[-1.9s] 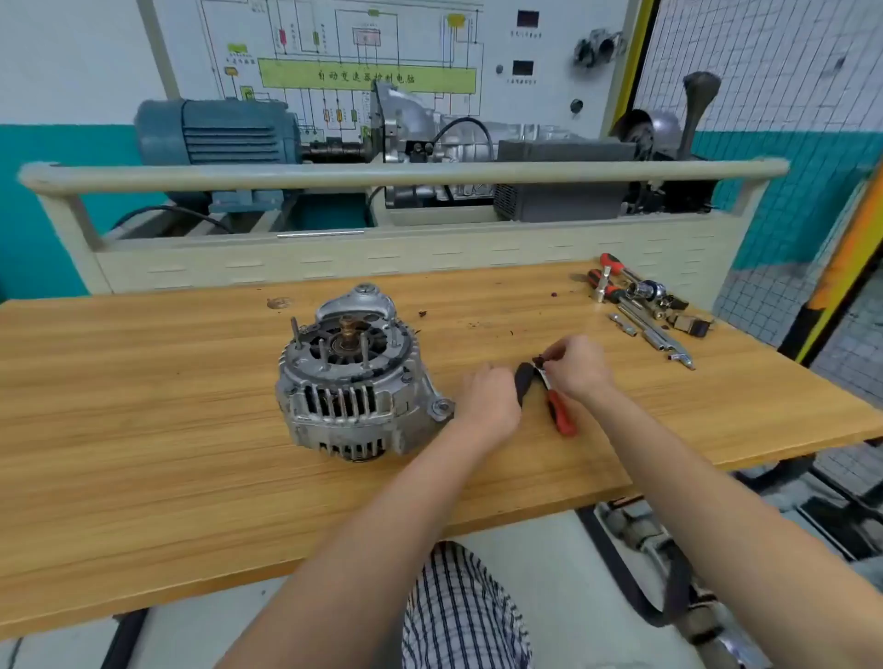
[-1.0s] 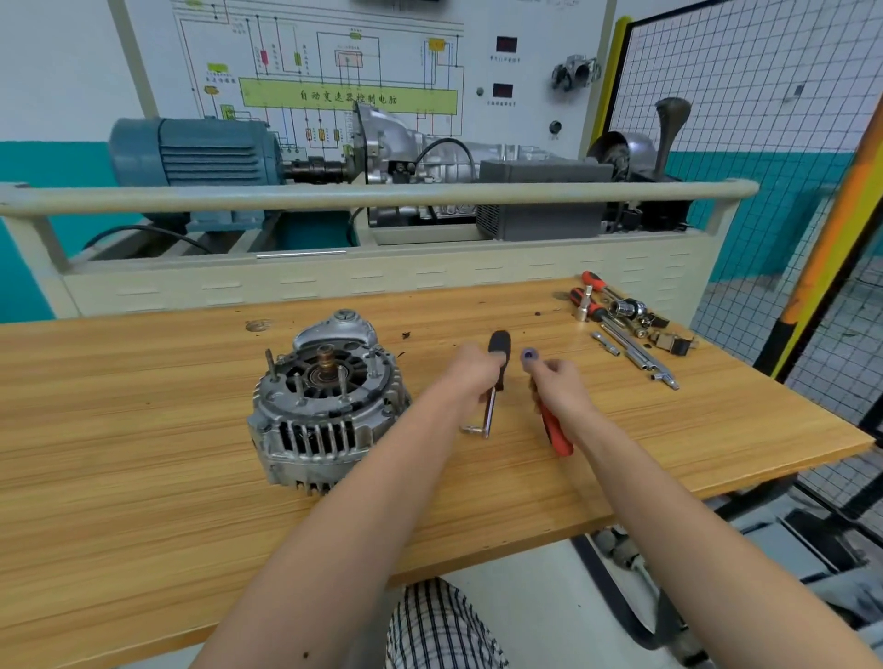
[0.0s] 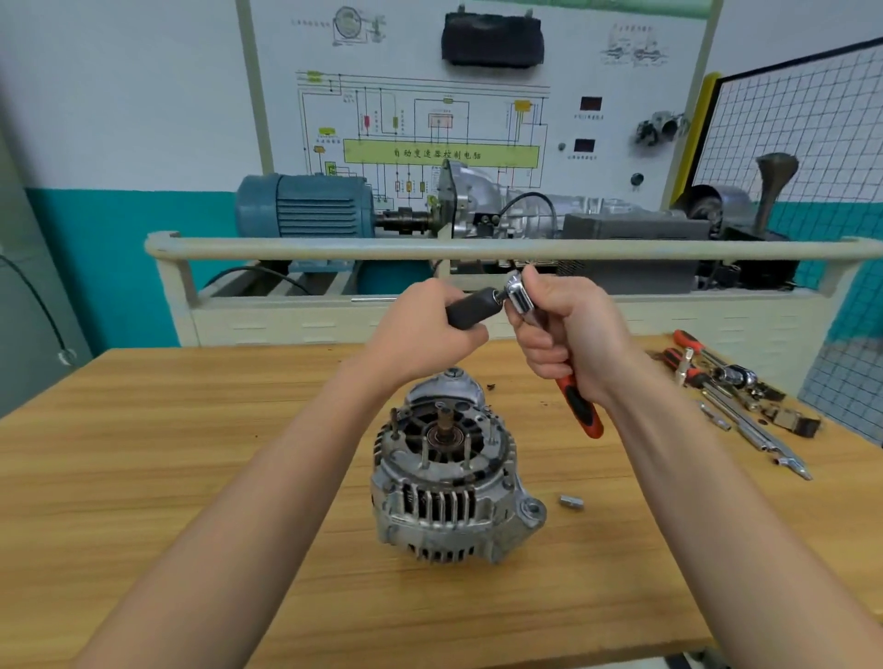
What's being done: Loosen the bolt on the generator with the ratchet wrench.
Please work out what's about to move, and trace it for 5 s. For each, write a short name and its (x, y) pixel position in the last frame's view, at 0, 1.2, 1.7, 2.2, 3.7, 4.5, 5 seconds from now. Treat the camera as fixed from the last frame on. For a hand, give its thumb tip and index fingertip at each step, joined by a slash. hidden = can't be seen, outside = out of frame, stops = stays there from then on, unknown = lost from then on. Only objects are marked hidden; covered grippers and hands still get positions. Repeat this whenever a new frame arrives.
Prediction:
red-handled ratchet wrench: (561, 368) (562, 317) (492, 213) (359, 133) (320, 94) (344, 111) (387, 110)
black-handled socket driver: (450, 317) (475, 317) (429, 309) (379, 269) (355, 253) (366, 261) (377, 263)
small silver socket: (571, 501) (564, 501) (529, 361) (445, 336) (461, 323) (443, 339) (439, 347)
left hand: (475, 329)/(451, 334) (517, 307)/(495, 321) (458, 254)/(442, 273) (380, 209)/(369, 239) (357, 192)/(345, 226) (366, 207)/(361, 239) (381, 207)/(376, 232)
right hand: (515, 263)/(513, 318) (553, 514)/(554, 496) (518, 354)/(509, 343) (446, 352)/(437, 324) (465, 327)/(450, 321) (438, 352)/(426, 337) (447, 348)/(427, 367)

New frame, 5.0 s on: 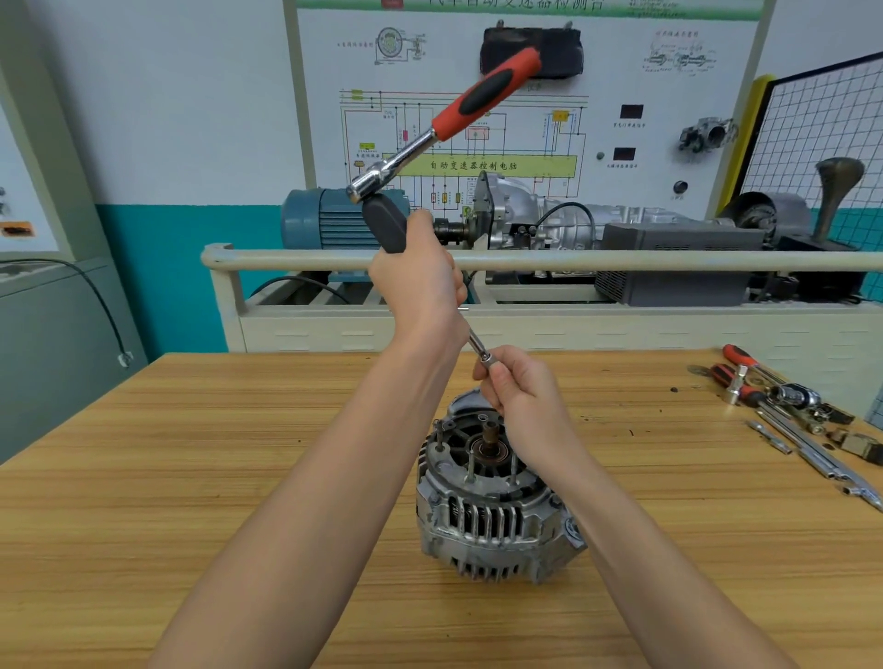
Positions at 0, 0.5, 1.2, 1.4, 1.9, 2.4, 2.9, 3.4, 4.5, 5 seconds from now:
red-handled ratchet wrench: (441, 128) (460, 120) (518, 173) (563, 198) (526, 231) (514, 264) (522, 283) (544, 293) (599, 303) (582, 334)
black-handled socket driver: (426, 276) (433, 274) (443, 299) (466, 312) (441, 348) (429, 384) (428, 392) (439, 395) (491, 406) (472, 404)
small silver socket: (487, 360) (487, 360) (459, 390) (475, 406) (443, 446) (432, 486) (431, 495) (432, 496) (480, 508) (487, 518)
left hand: (431, 221)/(428, 245) (445, 225)/(431, 247) (470, 242)/(452, 267) (507, 259)/(478, 292) (494, 308)/(444, 338) (483, 337)/(429, 367) (479, 347)/(425, 377) (490, 359)/(435, 378) (561, 331)/(518, 366) (511, 334)/(490, 350)
right hand: (492, 360)/(473, 379) (492, 354)/(478, 383) (520, 214)/(518, 207) (581, 129)/(569, 186) (546, 173)/(563, 224) (531, 206)/(543, 256) (496, 300)/(471, 288) (488, 444)/(469, 415) (509, 435)/(492, 379) (607, 255)/(620, 362)

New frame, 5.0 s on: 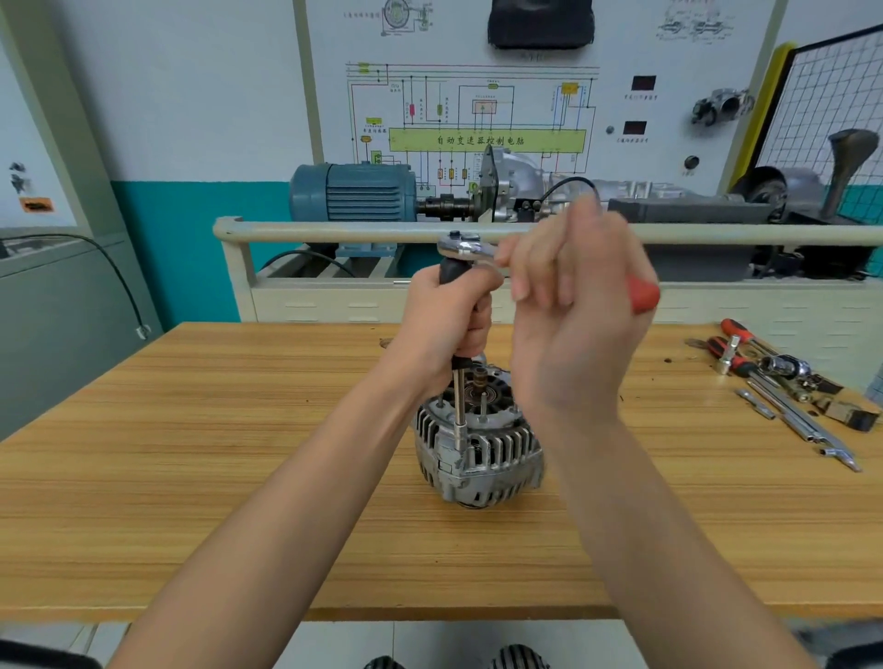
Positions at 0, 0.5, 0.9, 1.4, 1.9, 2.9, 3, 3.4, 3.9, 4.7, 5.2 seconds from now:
red-handled ratchet wrench: (535, 269) (589, 257) (592, 255) (589, 254) (563, 251) (549, 258) (555, 254) (546, 247) (540, 254) (530, 277) (539, 245)
black-handled socket driver: (457, 350) (483, 351) (489, 350) (490, 346) (475, 344) (458, 350) (460, 348) (459, 347) (451, 352) (457, 347) (460, 347)
small silver socket: (461, 437) (478, 438) (486, 434) (485, 429) (458, 428) stops
left hand: (494, 289)/(472, 299) (549, 300)/(497, 323) (480, 258)/(521, 320) (466, 362)/(419, 331) (495, 368)/(474, 337) (508, 294)/(482, 295) (522, 297)/(486, 300) (504, 294)/(467, 306) (504, 299)/(473, 309) (491, 282)/(466, 289) (526, 293)/(476, 310)
right hand: (560, 201)/(563, 289) (648, 197)/(669, 285) (661, 202)/(675, 281) (664, 207)/(679, 280) (604, 216)/(626, 266) (609, 205)/(621, 291) (619, 205)/(635, 277) (595, 199)/(619, 258) (604, 194)/(617, 280) (555, 228)/(573, 312) (586, 196)/(607, 254)

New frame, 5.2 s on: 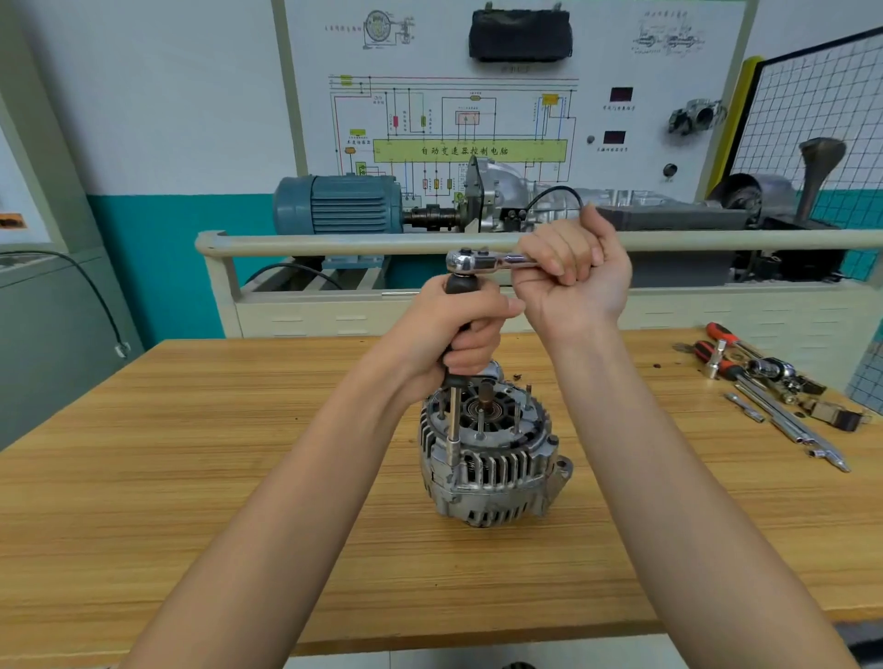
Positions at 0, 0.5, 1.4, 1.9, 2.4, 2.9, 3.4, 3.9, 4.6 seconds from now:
red-handled ratchet wrench: (533, 259) (537, 296) (537, 298) (544, 261) (524, 279) (529, 281) (537, 258) (533, 284) (549, 267)
left hand: (522, 309)/(472, 328) (490, 304)/(471, 310) (494, 297)/(473, 310) (499, 300)/(463, 309) (483, 295)/(467, 306) (484, 298)/(463, 308) (509, 307)/(481, 320) (479, 306)/(461, 309) (502, 298)/(471, 315)
right hand: (578, 210)/(601, 267) (579, 243)/(588, 335) (566, 239)/(558, 324) (607, 201)/(631, 270) (540, 227)/(564, 317) (565, 213)/(578, 313) (594, 205)/(614, 268) (559, 227)/(585, 313) (620, 216)/(635, 292)

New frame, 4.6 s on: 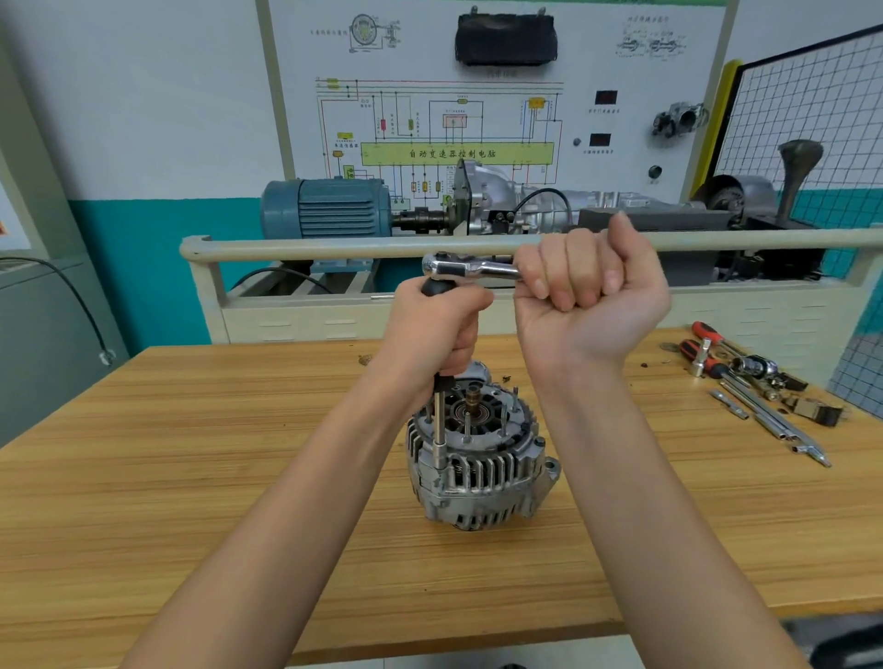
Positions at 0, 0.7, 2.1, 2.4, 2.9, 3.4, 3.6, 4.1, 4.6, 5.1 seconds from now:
red-handled ratchet wrench: (530, 270) (499, 261) (507, 272) (504, 261) (513, 274) (513, 269) (498, 303) (509, 261) (520, 278) (524, 269)
left hand: (485, 301)/(453, 319) (480, 301)/(430, 331) (474, 306)/(438, 324) (498, 304)/(441, 331) (476, 305)/(439, 311) (472, 295)/(443, 312) (457, 290)/(442, 305) (501, 295)/(443, 322) (475, 303)/(446, 310) (476, 296)/(451, 303)
right hand: (598, 220)/(613, 295) (551, 202)/(577, 265) (561, 203)/(589, 293) (557, 203)/(580, 264) (553, 213)/(580, 304) (569, 205)/(588, 286) (519, 251)/(519, 334) (557, 209)/(579, 264) (556, 221)/(588, 311) (578, 204)/(598, 285)

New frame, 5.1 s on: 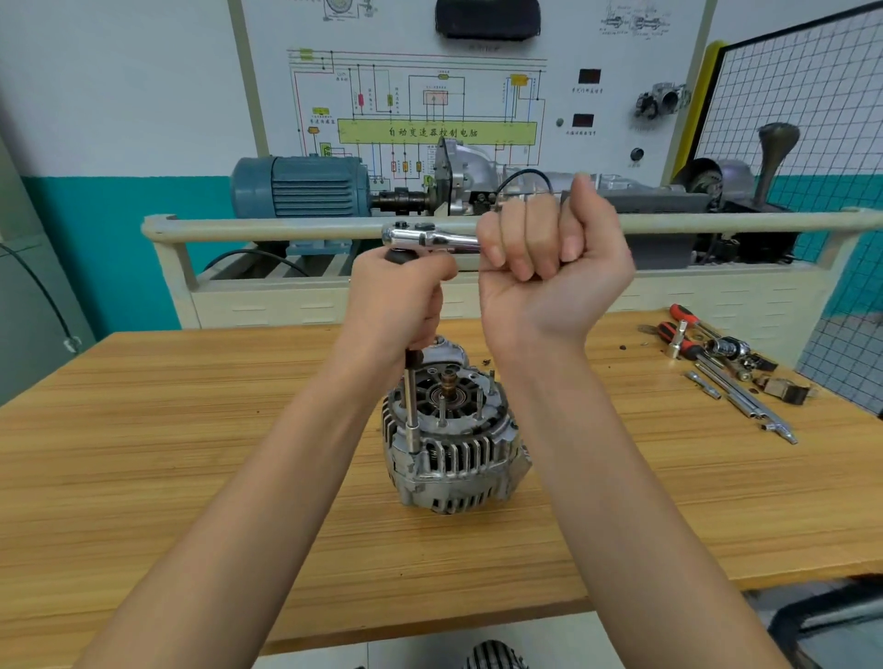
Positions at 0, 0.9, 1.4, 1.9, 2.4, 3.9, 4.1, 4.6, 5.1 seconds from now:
red-handled ratchet wrench: (497, 244) (503, 247) (484, 238) (505, 261) (488, 236) (480, 234) (491, 235) (486, 261) (491, 238)
left hand: (450, 275)/(421, 282) (448, 273)/(419, 286) (464, 277)/(425, 298) (449, 277)/(428, 283) (471, 285)/(418, 309) (458, 283)/(418, 305) (466, 285)/(413, 314) (445, 285)/(424, 293) (461, 276)/(408, 301)
right hand: (554, 175)/(572, 260) (567, 185)/(581, 269) (544, 171)/(566, 244) (536, 202)/(557, 293) (539, 182)/(563, 240) (541, 167)/(561, 236) (542, 181)/(563, 240) (515, 197)/(539, 294) (553, 180)/(573, 248)

